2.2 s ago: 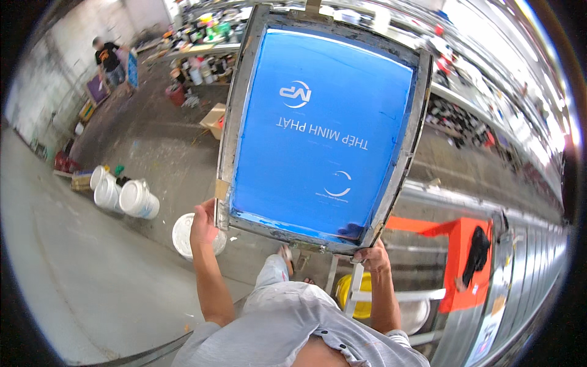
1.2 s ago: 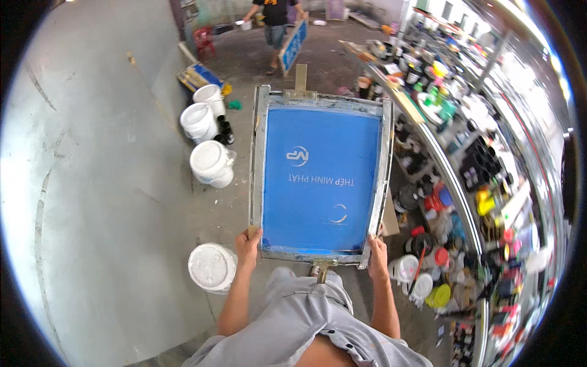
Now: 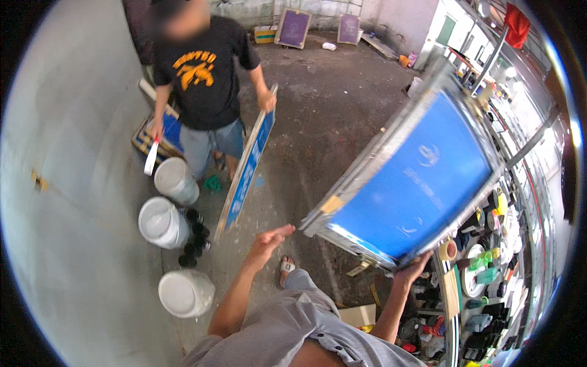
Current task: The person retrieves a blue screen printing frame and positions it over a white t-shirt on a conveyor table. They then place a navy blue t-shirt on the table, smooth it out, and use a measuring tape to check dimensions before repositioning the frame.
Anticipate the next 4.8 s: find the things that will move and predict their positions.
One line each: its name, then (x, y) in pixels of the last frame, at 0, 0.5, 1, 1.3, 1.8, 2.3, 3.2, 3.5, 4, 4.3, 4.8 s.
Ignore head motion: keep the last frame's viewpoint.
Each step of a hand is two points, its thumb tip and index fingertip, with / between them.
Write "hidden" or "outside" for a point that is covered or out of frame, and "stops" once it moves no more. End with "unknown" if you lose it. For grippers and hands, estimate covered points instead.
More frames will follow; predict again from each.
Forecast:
blue screen printing frame: (415, 182) (320, 111) (341, 48) (340, 33) (358, 41) (380, 52) (394, 51) (406, 46) (419, 49) (427, 55) (440, 59)
left hand: (282, 237)/(290, 226) (278, 132)/(279, 133) (317, 67)/(317, 66) (323, 50)/(322, 49) (347, 47)/(344, 46) (365, 51)/(364, 51) (393, 39)/(386, 40) (402, 39)/(396, 40) (419, 44)/(414, 44) (429, 50)/(425, 50) (438, 55)/(434, 55)
right hand: (433, 251)/(423, 241) (366, 137)/(359, 148) (380, 87)/(373, 91) (354, 61)/(351, 66) (364, 60)/(361, 63) (400, 64)/(401, 67) (414, 49)/(414, 49) (420, 51)/(422, 52) (433, 55)/(434, 58) (440, 62)/(442, 66) (452, 63)/(453, 65)

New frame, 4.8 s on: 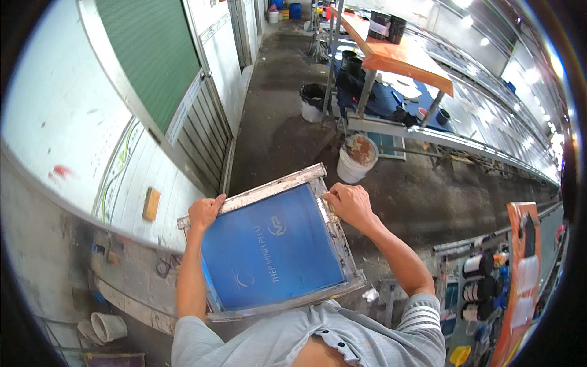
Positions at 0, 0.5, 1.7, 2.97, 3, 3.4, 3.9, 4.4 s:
blue screen printing frame: (270, 248) (266, 139) (276, 48) (280, 27) (281, 27) (280, 18) (306, 7) (334, 12)
left hand: (224, 196)/(216, 211) (235, 111)/(226, 125) (268, 37)/(262, 42) (272, 19)/(268, 22) (273, 19)/(268, 22) (270, 16)/(266, 19) (299, 5)/(297, 7) (328, 11)/(327, 12)
right hand: (327, 197)/(336, 197) (305, 101)/(308, 99) (301, 39)/(302, 39) (311, 24)/(310, 25) (310, 27)/(310, 27) (287, 18)/(286, 19) (310, 8)/(311, 8) (331, 12)/(334, 14)

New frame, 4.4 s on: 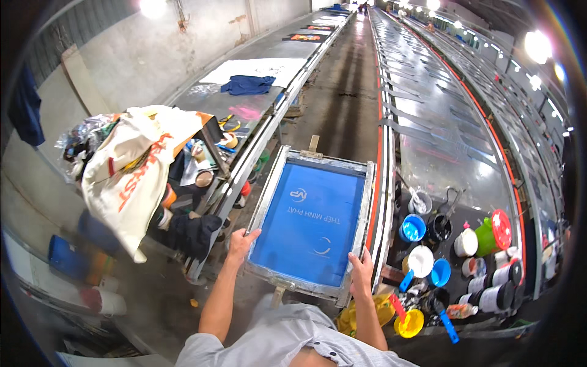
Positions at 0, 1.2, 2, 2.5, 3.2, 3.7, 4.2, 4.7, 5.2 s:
blue screen printing frame: (310, 223) (342, 85) (298, 64) (285, 68) (288, 68) (285, 65) (288, 71) (290, 76) (288, 64)
navy blue t-shirt: (248, 85) (248, 85) (242, 86) (242, 87) (241, 91) (240, 94) (239, 92) (259, 64) (267, 63)
left hand: (260, 233)/(254, 240) (299, 80)/(299, 83) (234, 98)/(232, 98) (256, 95)/(256, 95) (260, 95)/(261, 97) (264, 100)/(261, 107) (256, 102)/(256, 105) (262, 66)/(259, 67) (292, 68)/(292, 69)
right hand: (350, 255)/(356, 244) (363, 100)/(366, 100) (320, 61)/(321, 61) (304, 63)/(304, 64) (305, 58)/(304, 57) (305, 59)/(304, 58) (306, 65)/(305, 65) (309, 66)/(310, 67) (298, 68)/(296, 70)

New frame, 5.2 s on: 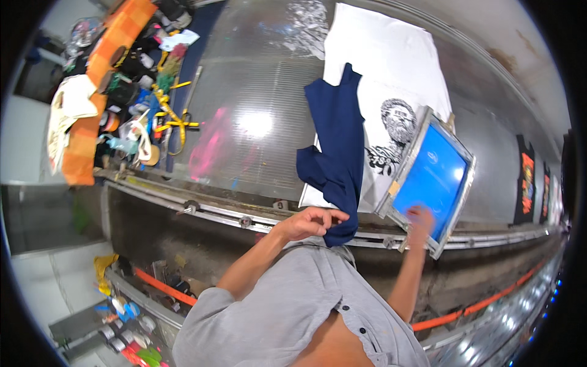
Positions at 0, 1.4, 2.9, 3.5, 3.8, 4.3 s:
blue screen printing frame: (431, 182) (424, 181) (312, 140) (265, 126) (264, 139) (256, 144)
navy blue t-shirt: (336, 151) (410, 76) hidden (414, 105) stops
left hand: (322, 234)/(323, 231) (419, 76)/(417, 69) (264, 105)/(241, 102) (229, 139)/(219, 152) (223, 150)/(215, 154) (214, 159)/(204, 154)
right hand: (416, 209)/(414, 204) (438, 218)/(451, 221) (318, 69)/(298, 48) (304, 169)/(322, 160) (300, 186)/(317, 179) (291, 194)/(309, 180)

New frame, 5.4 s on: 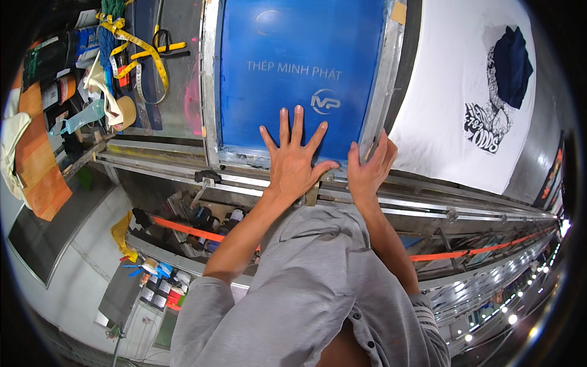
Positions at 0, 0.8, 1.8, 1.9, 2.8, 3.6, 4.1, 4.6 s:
blue screen printing frame: (300, 73) (302, 64) (296, 66) (295, 65) (291, 67) (293, 67) (303, 65) (385, 135)
left hand: (337, 165)/(324, 124) (266, 119)/(251, 100) (298, 172)/(302, 163) (297, 172)/(302, 163) (298, 178)/(301, 166) (304, 182)/(304, 169) (261, 116)/(249, 106) unknown
right hand: (355, 146)/(383, 130) (361, 117)/(390, 105) (362, 115)/(386, 103) (361, 115)/(386, 103) (353, 121)/(377, 104) (356, 123)/(379, 107) (377, 115)/(401, 101) (541, 124)/(539, 65)

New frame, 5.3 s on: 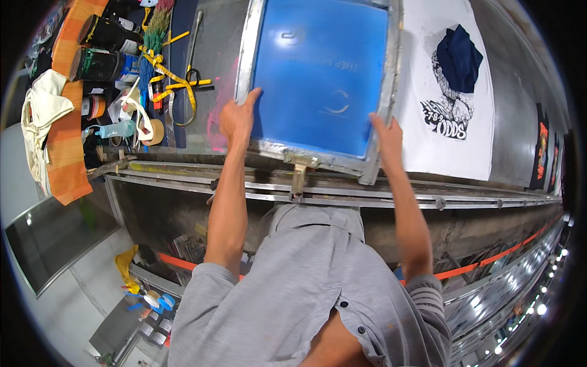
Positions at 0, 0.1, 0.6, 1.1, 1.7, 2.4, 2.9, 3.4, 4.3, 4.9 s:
blue screen printing frame: (319, 75) (307, 83) (287, 90) (290, 97) (290, 99) (290, 104) (290, 104) (290, 95) (366, 88) (480, 147)
left hand: (259, 92)/(241, 109) (249, 102)/(233, 116) (234, 116)/(220, 124) (273, 146)/(258, 128) (321, 169)/(307, 138) (324, 171)/(311, 141) (322, 171)/(311, 141) (275, 162)/(269, 153) (261, 163)/(251, 156) (346, 147)/(341, 149)
right hand: (371, 117)/(372, 115) (354, 120)/(367, 112) (339, 121)/(353, 108) (341, 132)/(358, 119) (342, 133)/(359, 120) (343, 135)/(359, 119) (343, 134)/(359, 120) (341, 127)/(361, 116) (421, 135)/(437, 120) (497, 198)/(509, 195)

